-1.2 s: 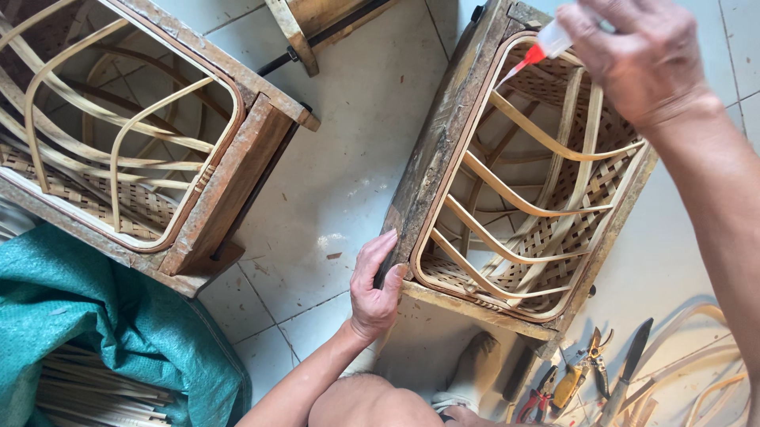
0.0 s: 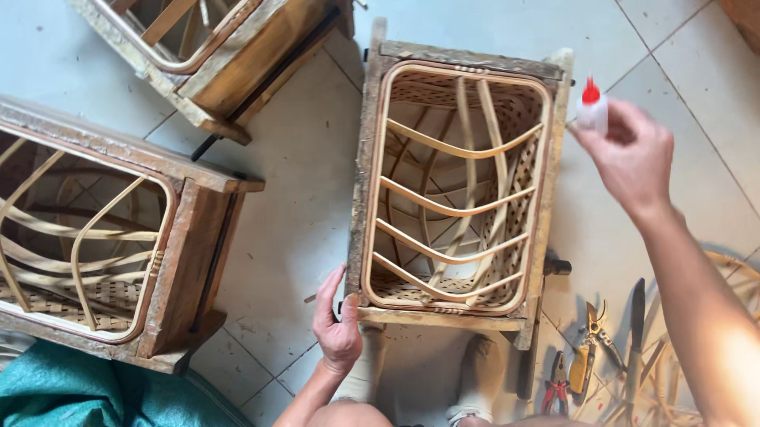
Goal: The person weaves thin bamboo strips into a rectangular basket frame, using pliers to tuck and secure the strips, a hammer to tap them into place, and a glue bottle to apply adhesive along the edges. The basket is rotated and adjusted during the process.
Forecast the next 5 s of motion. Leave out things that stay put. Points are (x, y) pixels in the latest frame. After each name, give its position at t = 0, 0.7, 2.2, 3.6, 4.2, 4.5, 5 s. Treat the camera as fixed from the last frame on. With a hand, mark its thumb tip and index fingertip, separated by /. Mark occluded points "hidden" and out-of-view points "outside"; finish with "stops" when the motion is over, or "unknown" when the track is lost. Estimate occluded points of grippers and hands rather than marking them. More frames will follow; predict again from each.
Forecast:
white glue bottle with red nozzle: (591, 109) (514, 80) hidden (690, 292) stops
bamboo basket in wooden frame: (457, 192) (445, 194) (454, 155) (453, 228) (456, 241) (397, 234) (374, 209)
bamboo basket in wooden frame: (83, 237) (83, 237) (83, 237) (87, 194) (112, 123) outside outside
left hand: (351, 297)/(339, 270) (346, 300)/(332, 274) (63, 372)/outside (56, 267)/(78, 244) (115, 163)/(85, 163) (110, 212)/(123, 195) (303, 353)/(321, 324)
right hand: (569, 124)/(587, 102) (530, 100)/(529, 72) (601, 262)/(617, 251) (537, 294)/(545, 274) (539, 318)/(544, 299) (459, 363)/(456, 319) (515, 197)/(543, 157)

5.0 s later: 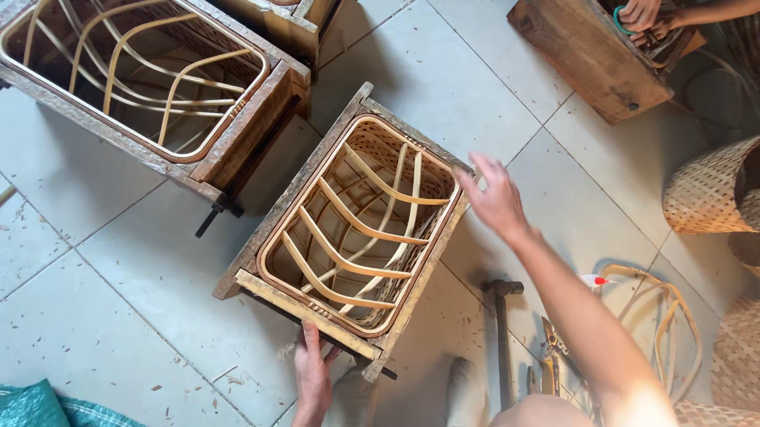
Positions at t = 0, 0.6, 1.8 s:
bamboo basket in wooden frame: (356, 228) (307, 234) (185, 288)
left hand: (304, 327)/(315, 317) (180, 315)/(195, 310) outside/(31, 281)
right hand: (462, 178)/(474, 157) (415, 231)/(424, 218) (292, 328)/(281, 308)

